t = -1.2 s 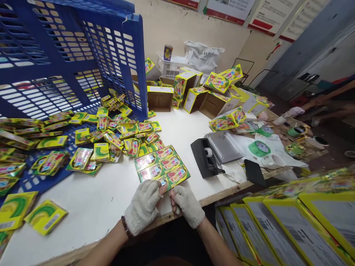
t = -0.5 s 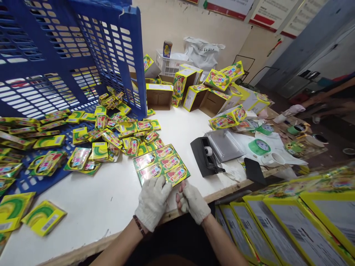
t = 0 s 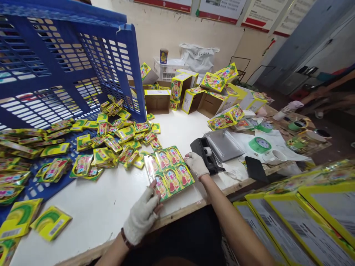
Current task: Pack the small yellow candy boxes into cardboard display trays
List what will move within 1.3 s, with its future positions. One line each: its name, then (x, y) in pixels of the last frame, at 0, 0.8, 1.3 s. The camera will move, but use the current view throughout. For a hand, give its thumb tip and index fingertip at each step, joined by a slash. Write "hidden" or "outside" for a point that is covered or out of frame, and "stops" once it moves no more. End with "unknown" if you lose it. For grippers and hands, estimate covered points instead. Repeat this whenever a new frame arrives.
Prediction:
filled plastic-wrapped display tray: (169, 173) (169, 168) (169, 166)
left hand: (157, 201)/(161, 199) (162, 194)/(165, 195) (164, 194)/(168, 195)
right hand: (184, 158)/(185, 157) (226, 176)/(224, 179) (213, 175)/(216, 180)

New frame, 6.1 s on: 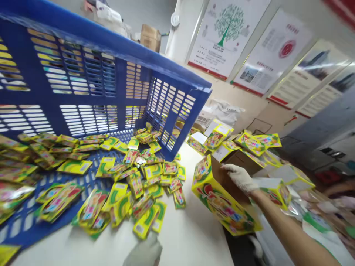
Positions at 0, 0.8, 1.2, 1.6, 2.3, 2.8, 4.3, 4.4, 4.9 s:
open cardboard display tray: (225, 194) outside outside outside stops
stack of yellow candy boxes: hidden (142, 256) outside outside outside outside outside outside outside
left hand: (159, 251)/(161, 258) (157, 242)/(159, 222) outside outside outside outside/(86, 265) outside outside outside
right hand: (227, 172)/(219, 169) outside outside outside outside outside outside outside outside

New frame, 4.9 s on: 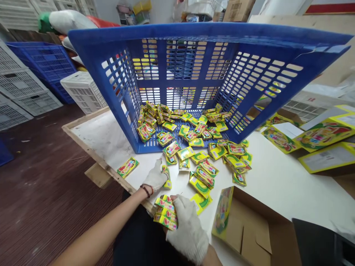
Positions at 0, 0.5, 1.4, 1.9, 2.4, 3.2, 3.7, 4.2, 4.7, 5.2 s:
open cardboard display tray: (252, 229) (252, 229) (252, 229) (252, 229) (260, 241) (248, 238) (248, 237) (246, 236) (244, 236) (248, 240)
stack of yellow candy boxes: (166, 212) (177, 198) (178, 209) (233, 220) (239, 244) (228, 237) (226, 233) stops
small yellow candy box: (166, 176) (181, 178) hidden hidden hidden hidden hidden hidden hidden hidden
left hand: (167, 171)/(165, 168) (179, 173)/(183, 172) (183, 190)/(176, 190) (184, 180)/(184, 173) (226, 245)/(232, 212) (225, 259)/(224, 251) (225, 259)/(225, 253) (226, 260)/(223, 253) (225, 258)/(225, 253) (212, 217)/(212, 203)
right hand: (170, 222)/(171, 197) (179, 202)/(181, 191) (181, 220)/(179, 196) (230, 235)/(225, 192) (232, 243)/(236, 246) (225, 215)/(225, 216) (225, 207)/(222, 204) (223, 209)/(220, 201) (231, 203)/(225, 198) (238, 229)/(233, 219)

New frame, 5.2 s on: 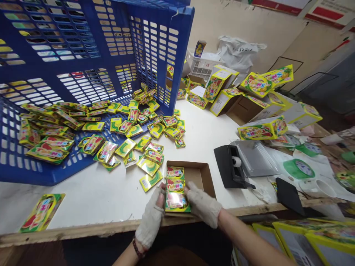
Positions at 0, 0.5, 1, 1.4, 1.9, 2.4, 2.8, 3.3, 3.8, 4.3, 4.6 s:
stack of yellow candy boxes: (177, 196) (171, 197) (171, 199) (171, 205) stops
small yellow candy box: (151, 180) (147, 181) (138, 187) (160, 183) (170, 180) (167, 191) (167, 191) hidden hidden hidden hidden
small yellow candy box: (148, 166) (148, 166) (148, 166) (148, 166) (146, 173) (149, 174) (172, 171) (164, 174) (160, 177) hidden hidden
stack of yellow candy boxes: hidden hidden hidden hidden hidden hidden hidden hidden (127, 173) (148, 187) (133, 192)
left hand: (161, 194)/(161, 181) (153, 190)/(153, 179) (138, 187)/(142, 180) (153, 184)/(161, 182) (154, 175)/(150, 169) (153, 183)/(147, 165) (167, 188)/(164, 194) (169, 203)/(168, 200) (128, 173)/(131, 176) (124, 193)/(124, 181) (123, 188)/(130, 178)
right hand: (184, 185)/(182, 180) (178, 209)/(176, 198) (178, 201)/(175, 200) (171, 185)/(167, 185) (179, 177)/(174, 173) (170, 175)/(164, 170) (179, 166)/(176, 167) (170, 175)/(168, 177) (164, 173)/(155, 165) (156, 182)/(153, 185) (163, 186)/(160, 174)

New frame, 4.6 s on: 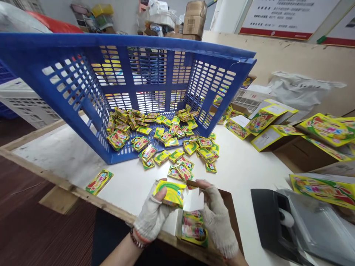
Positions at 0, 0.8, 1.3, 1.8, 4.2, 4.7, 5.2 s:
stack of yellow candy boxes: (171, 194) (174, 198) (178, 205) (196, 188) hidden (217, 244) (219, 242)
left hand: (165, 186)/(168, 181) (174, 208)/(167, 185) (184, 235)/(169, 193) (184, 178)/(185, 173) (187, 253)/(191, 247) (176, 187)/(178, 182) (163, 181)/(159, 167)
right hand: (197, 201)/(198, 188) (192, 213)/(186, 204) (191, 216)/(188, 204) (202, 200)/(201, 187) unknown

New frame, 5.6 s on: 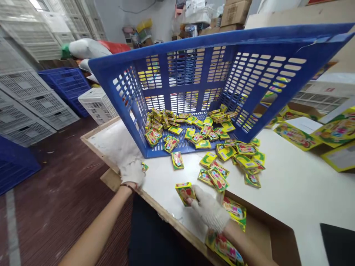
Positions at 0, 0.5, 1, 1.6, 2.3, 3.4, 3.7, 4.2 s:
small yellow candy box: (142, 169) (175, 191) hidden hidden hidden hidden hidden hidden
stack of yellow candy boxes: (186, 194) (176, 197) (197, 188) (262, 242) (244, 232) (267, 244) (257, 244) (256, 238)
small yellow candy box: hidden hidden hidden hidden hidden (258, 211) (247, 209) (249, 212)
left hand: (146, 169)/(144, 164) (177, 183)/(178, 186) (174, 178)/(176, 173) outside/(248, 257) (231, 224)/(232, 222) (266, 253)/(253, 237) (259, 264)/(251, 237) outside/(251, 247)
right hand: (190, 197)/(189, 193) (180, 195)/(175, 187) (200, 191)/(199, 180) (265, 246)/(256, 235) (249, 239)/(243, 230) (270, 212)/(262, 204) (259, 212)/(253, 207) (262, 215)/(254, 211)

